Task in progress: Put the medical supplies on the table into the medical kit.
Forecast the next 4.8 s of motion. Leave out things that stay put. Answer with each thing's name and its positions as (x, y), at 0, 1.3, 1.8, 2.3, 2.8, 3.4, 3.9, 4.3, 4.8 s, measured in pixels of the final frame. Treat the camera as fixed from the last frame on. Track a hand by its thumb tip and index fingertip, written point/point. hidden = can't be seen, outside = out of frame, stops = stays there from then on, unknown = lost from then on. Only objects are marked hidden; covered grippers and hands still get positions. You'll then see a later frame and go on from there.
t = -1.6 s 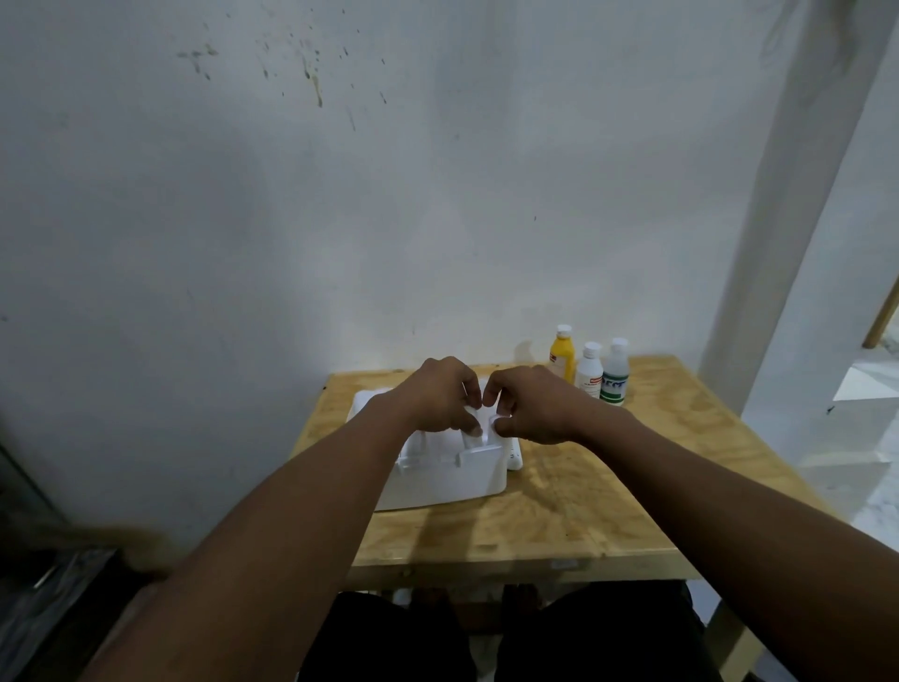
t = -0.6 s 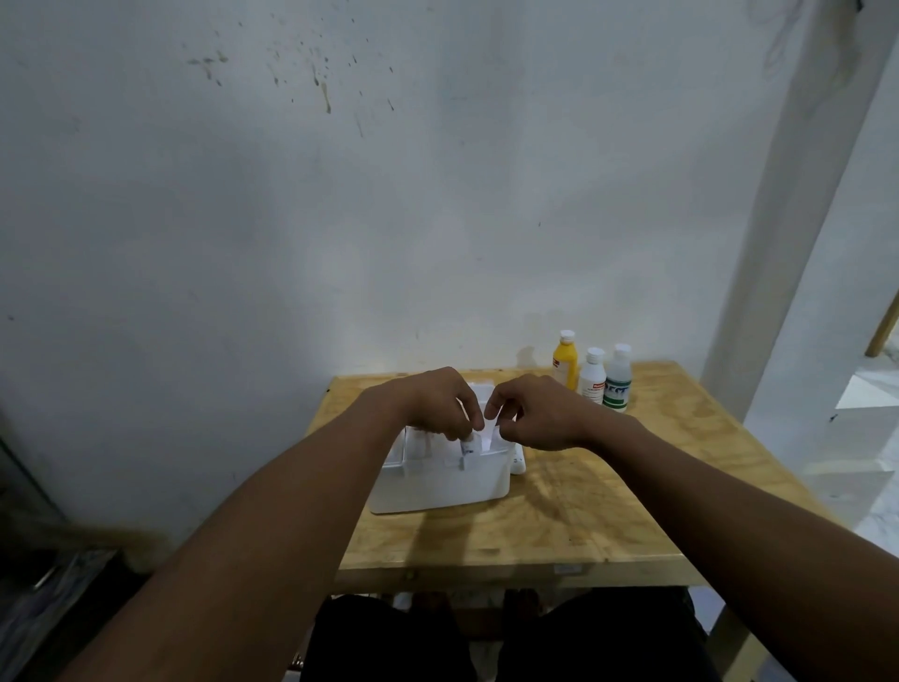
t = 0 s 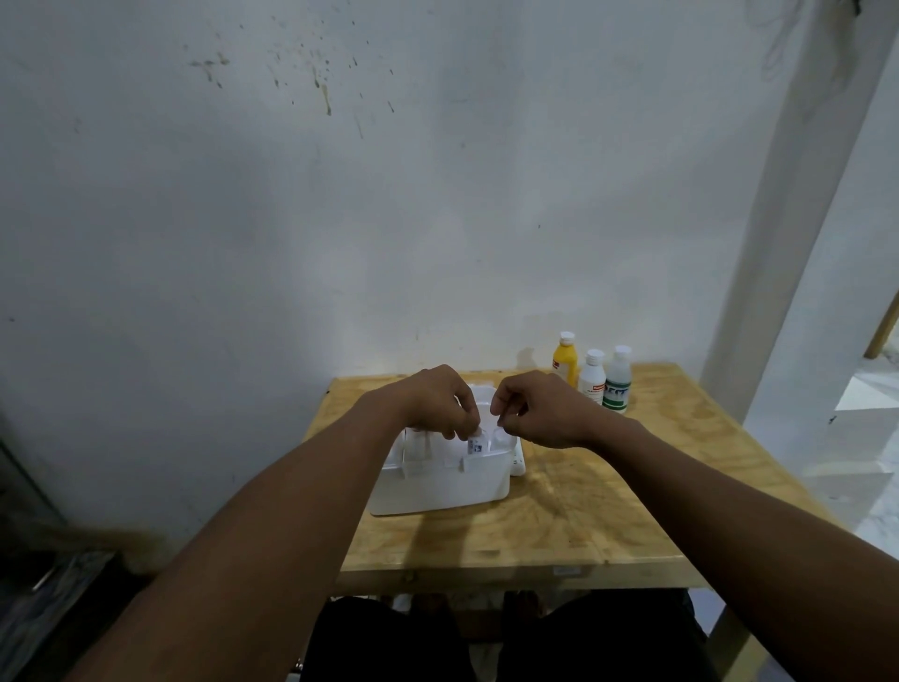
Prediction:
white bottle with red-printed label: (591, 378) (591, 378) (591, 378) (594, 382) (593, 385) (563, 357) (501, 355) (493, 403) (490, 416)
slim white ointment box with blue print: (518, 461) (518, 461) (518, 461) (518, 461) (520, 462) (493, 357) (478, 421) (476, 434) (474, 440)
small white roll with dark print: (476, 444) (456, 446) stops
left hand: (475, 435)/(473, 430) (542, 401)/(539, 398) (519, 431)/(526, 407) (524, 421)/(516, 411) (536, 435)/(537, 416) (494, 329)/(498, 323) (485, 411)/(479, 378) (488, 440)/(476, 405) (482, 444)/(472, 416)
right hand: (508, 420)/(494, 413) (567, 425)/(560, 421) (591, 374)/(600, 341) (591, 368)/(600, 363) (590, 375)/(601, 368) (563, 337)/(572, 334) (499, 334)/(510, 329) (490, 393)/(491, 382) (491, 416)/(485, 400)

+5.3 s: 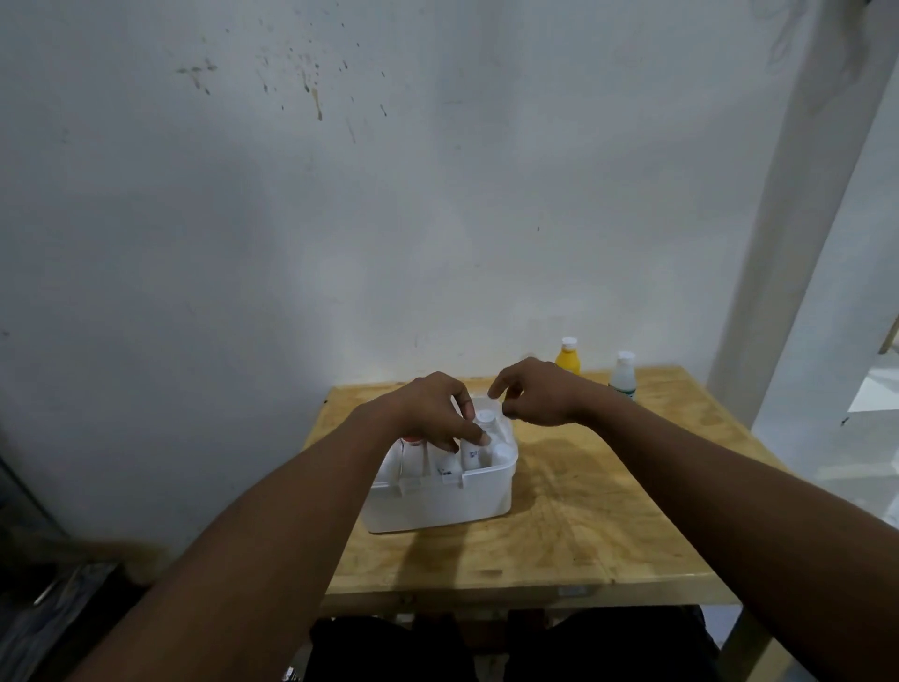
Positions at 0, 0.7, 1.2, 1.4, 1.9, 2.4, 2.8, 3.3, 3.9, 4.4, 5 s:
yellow bottle with white cap: (567, 360) (567, 360) (571, 365) (553, 349) (456, 346) (464, 356) (456, 363) (457, 366) (459, 368) (454, 384) (458, 406)
clear bottle with green label: (624, 378) (624, 378) (621, 358) (601, 342) (504, 334) (487, 376) (486, 382) (484, 385) (488, 364) (487, 352) (484, 362)
slim white ointment box with blue print: (471, 450) hidden hidden hidden (458, 420) stops
left hand: (485, 440)/(469, 422) (564, 370)/(560, 335) (568, 355)/(570, 345) (551, 336)/(546, 326) (456, 316)/(447, 309) (468, 329)/(460, 323) (463, 333)/(452, 329) (467, 338)/(456, 333) (472, 340)/(461, 334) (464, 350)/(453, 345) (468, 395)/(461, 383)
right hand: (504, 405)/(491, 392) (616, 362)/(622, 340) (607, 368)/(613, 362) (589, 348)/(594, 344) (504, 326)/(508, 321) (490, 372)/(489, 361) (485, 376)/(484, 362) (482, 379)/(481, 362) (483, 358)/(488, 344) (486, 340)/(492, 334) (481, 352)/(484, 343)

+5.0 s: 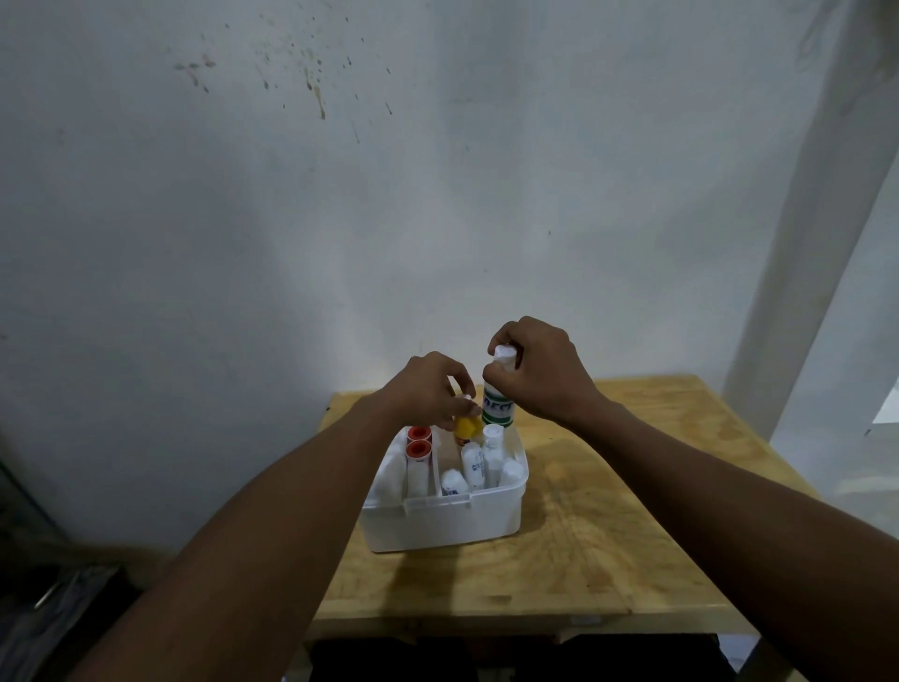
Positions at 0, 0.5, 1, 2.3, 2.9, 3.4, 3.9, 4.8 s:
yellow bottle with white cap: (466, 425) (460, 431) (453, 434) (460, 429) (464, 446) stops
clear bottle with green label: (499, 391) (493, 411) (493, 424) (491, 423) (491, 426) (492, 427) hidden hidden
slim white ointment box with blue print: (473, 465) (473, 465) (473, 465) (473, 465) (473, 465) (473, 465) (473, 465) (440, 475)
left hand: (476, 408)/(469, 395) (471, 413)/(462, 399) (466, 409)/(457, 397) (470, 409)/(459, 399) (475, 426)/(458, 420) (474, 430)/(458, 425) (468, 417)/(457, 419) (441, 449)/(442, 442)
right hand: (490, 365)/(493, 355) (482, 390)/(485, 377) (487, 414)/(483, 407) (483, 417)/(483, 403) (482, 416)/(483, 412) (486, 414)/(483, 412) (487, 406)/(484, 405) (493, 419)/(491, 422)

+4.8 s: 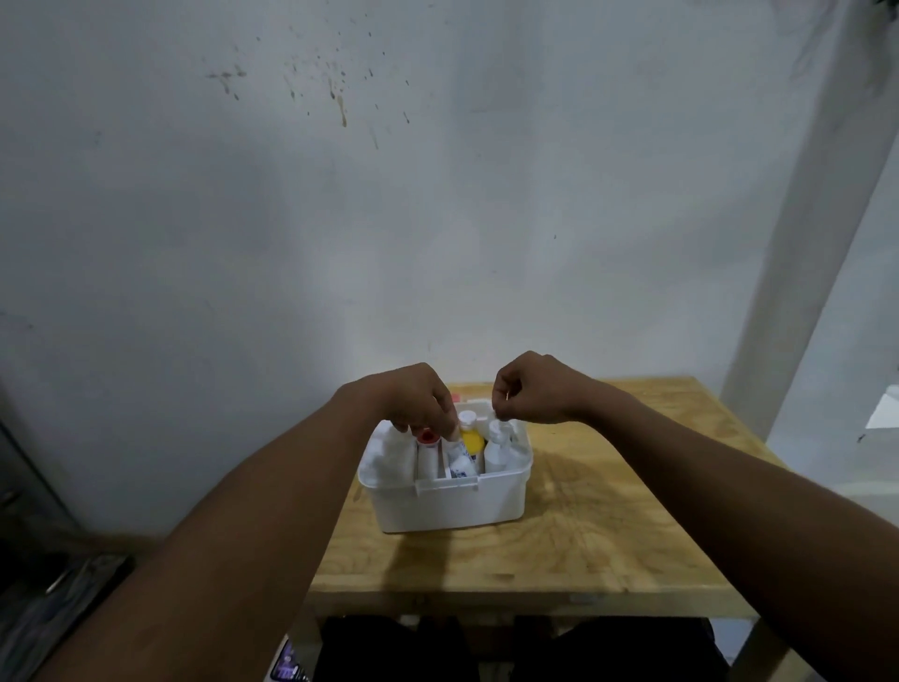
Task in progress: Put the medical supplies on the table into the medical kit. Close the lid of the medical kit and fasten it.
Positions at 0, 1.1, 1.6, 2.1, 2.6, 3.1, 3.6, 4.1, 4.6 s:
left hand: (450, 435)/(451, 430) (457, 427)/(446, 428) (392, 373)/(365, 403) (388, 361)/(377, 399) (350, 333)/(367, 392) (360, 361)/(367, 413) (374, 418)/(365, 437) (383, 435)/(367, 441) (385, 437)/(366, 441)
right hand: (500, 408)/(498, 410) (501, 410)/(508, 422) (498, 372)/(518, 387) (493, 358)/(506, 375) (525, 322)/(510, 352) (521, 350)/(516, 378) (506, 408)/(514, 412) (504, 421)/(518, 412) (433, 428)/(454, 409)

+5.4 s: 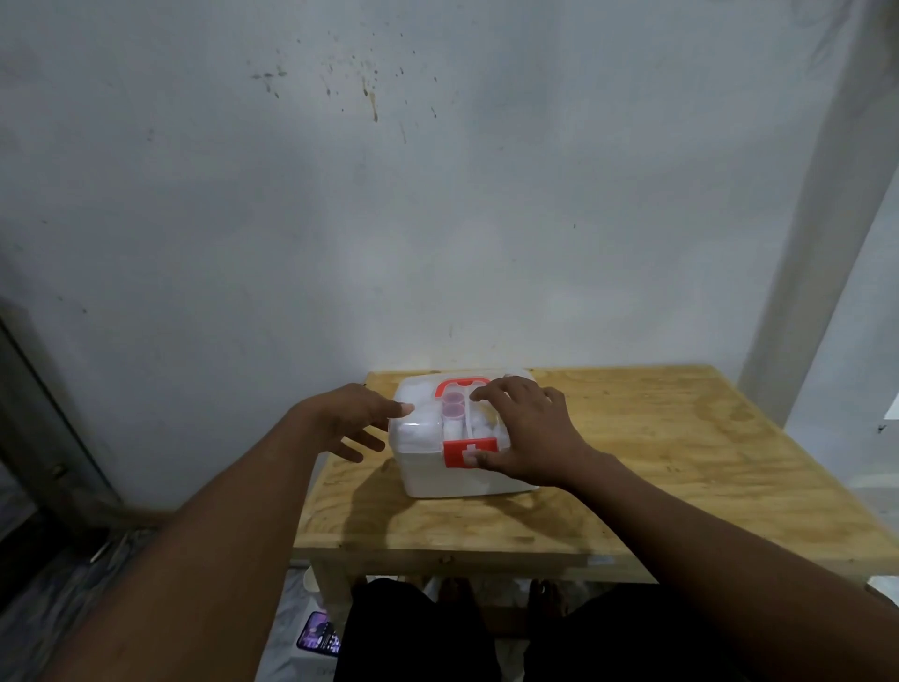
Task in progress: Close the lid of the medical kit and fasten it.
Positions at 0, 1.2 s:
white medical kit with clear lid and red latch: (468, 440) (509, 408)
left hand: (414, 409)/(395, 417) (459, 364)/(458, 379)
right hand: (466, 455)/(475, 394) (562, 357)/(580, 354)

